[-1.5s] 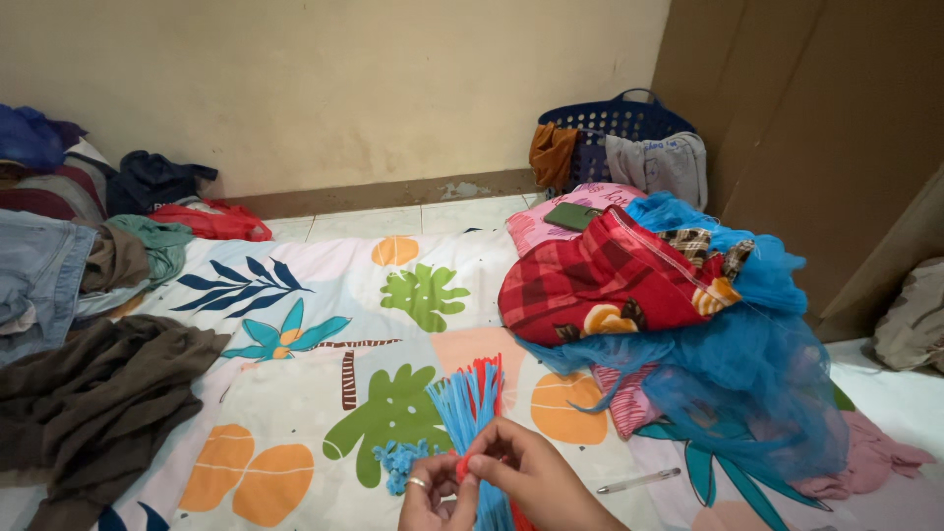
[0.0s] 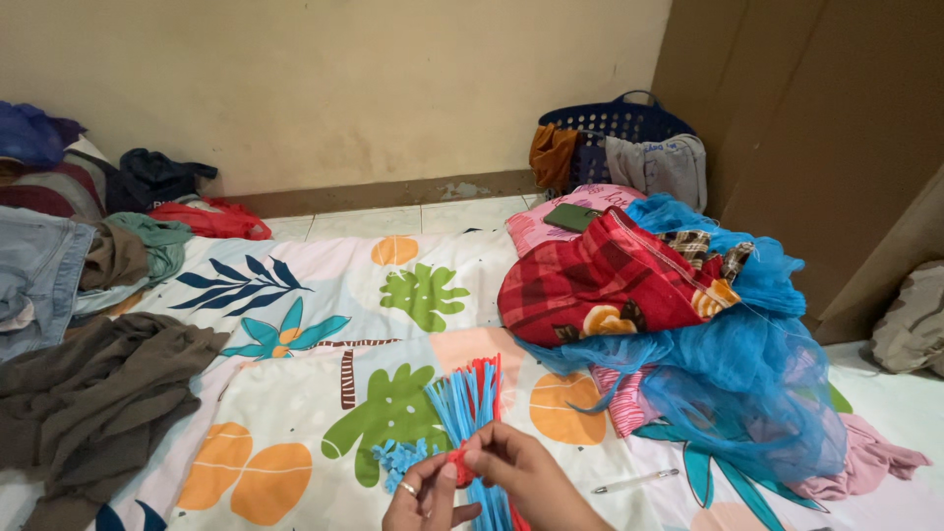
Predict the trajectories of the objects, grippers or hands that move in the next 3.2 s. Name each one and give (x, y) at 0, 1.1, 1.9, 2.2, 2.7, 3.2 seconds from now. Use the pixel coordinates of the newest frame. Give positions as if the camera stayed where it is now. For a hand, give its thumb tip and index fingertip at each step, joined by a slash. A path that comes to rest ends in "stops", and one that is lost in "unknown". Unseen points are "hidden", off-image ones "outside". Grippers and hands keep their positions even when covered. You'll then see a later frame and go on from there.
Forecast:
small red pipe-cleaner flower: (459, 466) (476, 474) (464, 465) (459, 463) (465, 467) (467, 466)
left hand: (451, 476)/(453, 468) (476, 491)/(476, 474) (469, 474)/(472, 467) (462, 477)/(459, 466) (465, 478)/(463, 482) (469, 475)/(475, 483)
right hand: (470, 458)/(474, 466) (484, 464)/(469, 459) (476, 469)/(452, 464) (473, 470)/(456, 468) (487, 484)/(456, 473) (480, 464)/(470, 459)

